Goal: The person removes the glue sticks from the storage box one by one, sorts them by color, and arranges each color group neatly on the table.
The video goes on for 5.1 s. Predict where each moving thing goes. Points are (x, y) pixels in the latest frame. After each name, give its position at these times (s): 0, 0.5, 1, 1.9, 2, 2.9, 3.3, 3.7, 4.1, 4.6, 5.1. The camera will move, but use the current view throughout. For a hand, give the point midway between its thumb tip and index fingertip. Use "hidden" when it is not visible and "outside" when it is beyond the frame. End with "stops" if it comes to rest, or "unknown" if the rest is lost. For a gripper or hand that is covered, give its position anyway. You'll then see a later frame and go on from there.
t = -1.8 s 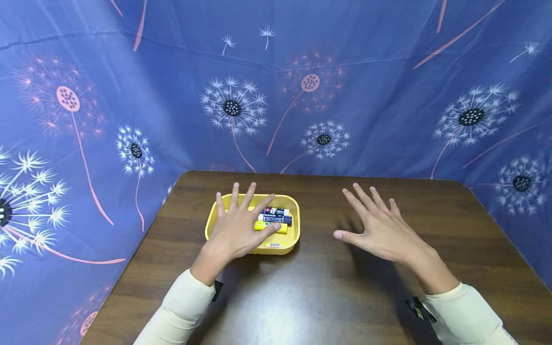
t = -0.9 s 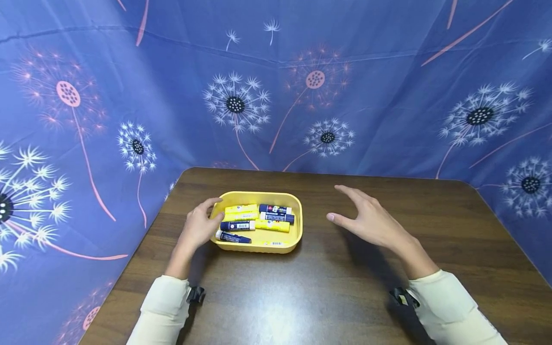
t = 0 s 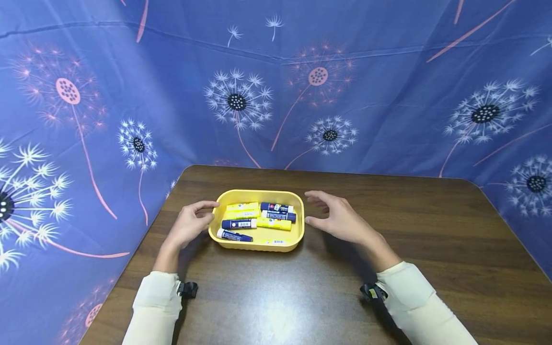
yellow glue stick: (274, 224) (274, 224) (274, 224) (271, 229) (270, 229) (273, 225) (286, 207) (310, 195) (319, 200) (318, 208) (317, 209)
right hand: (310, 208) (288, 212) (276, 214) (270, 229) (270, 230) (269, 221) (285, 203) (311, 189) (323, 193) (324, 201) (322, 202)

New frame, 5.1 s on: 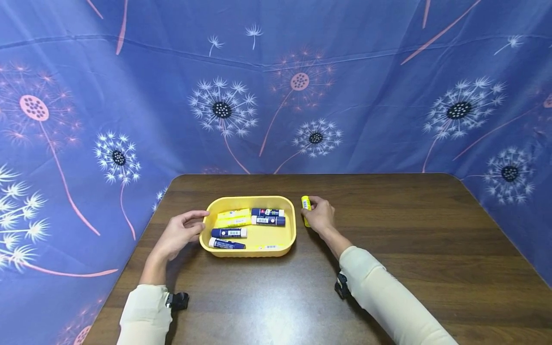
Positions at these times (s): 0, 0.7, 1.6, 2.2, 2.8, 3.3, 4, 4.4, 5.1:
blue glue stick with white text: (268, 220) (268, 220) (268, 220) (268, 220) (261, 220) (262, 230) (259, 232) (264, 229) (277, 208)
right hand: (312, 204) (311, 205) (287, 196) (263, 212) (261, 218) (261, 228) (260, 235) (256, 226) (275, 196)

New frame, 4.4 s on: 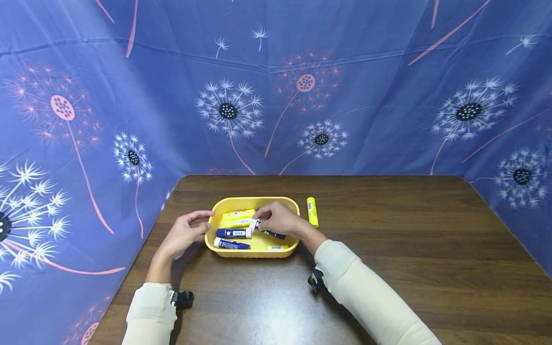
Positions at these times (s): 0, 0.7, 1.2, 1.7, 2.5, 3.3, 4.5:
blue glue stick with white text: (268, 230) (281, 209) (310, 224) (321, 244) (318, 256) stops
right hand: (260, 226) (280, 197) (314, 209) (328, 231) (323, 243) (321, 245) (304, 204)

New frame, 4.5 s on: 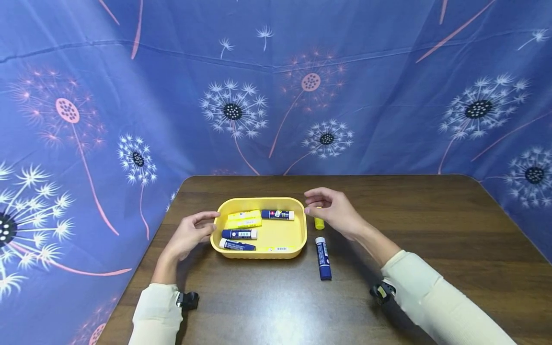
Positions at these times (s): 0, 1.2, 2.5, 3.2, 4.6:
blue glue stick with red logo: (278, 215) (271, 214) (270, 220) (270, 221) (332, 237)
right hand: (310, 205) (274, 210) (273, 220) (271, 220) (340, 230)

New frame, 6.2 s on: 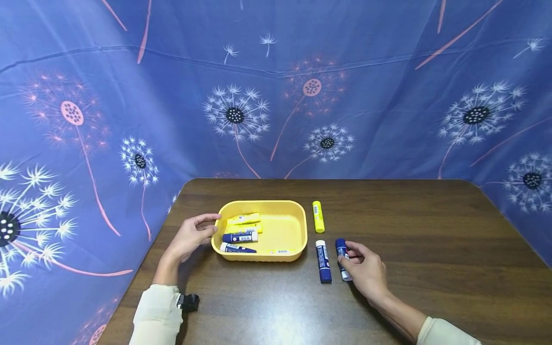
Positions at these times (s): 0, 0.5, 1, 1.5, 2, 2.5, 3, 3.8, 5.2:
yellow glue stick: (278, 252) (278, 252) (278, 252) (278, 252) (278, 252) (278, 252) (278, 252) (273, 251) (299, 194)
right hand: (350, 253) (350, 252) (355, 231) (327, 198) (297, 210) (277, 229) (273, 245) (274, 251) (301, 187)

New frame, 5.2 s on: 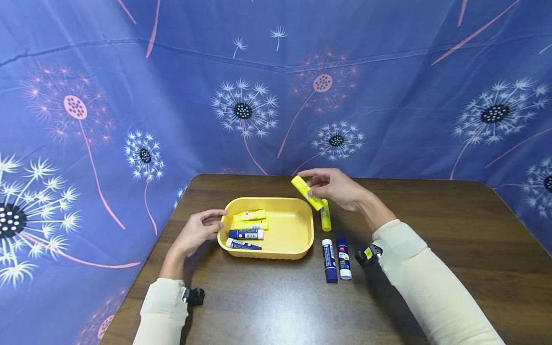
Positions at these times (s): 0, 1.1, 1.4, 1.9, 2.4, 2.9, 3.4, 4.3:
yellow glue stick: (307, 193) (343, 208) (342, 213) (341, 215) stops
right hand: (309, 185) (351, 200) (350, 205) (348, 207) (348, 206) (351, 188) (305, 188) (261, 217)

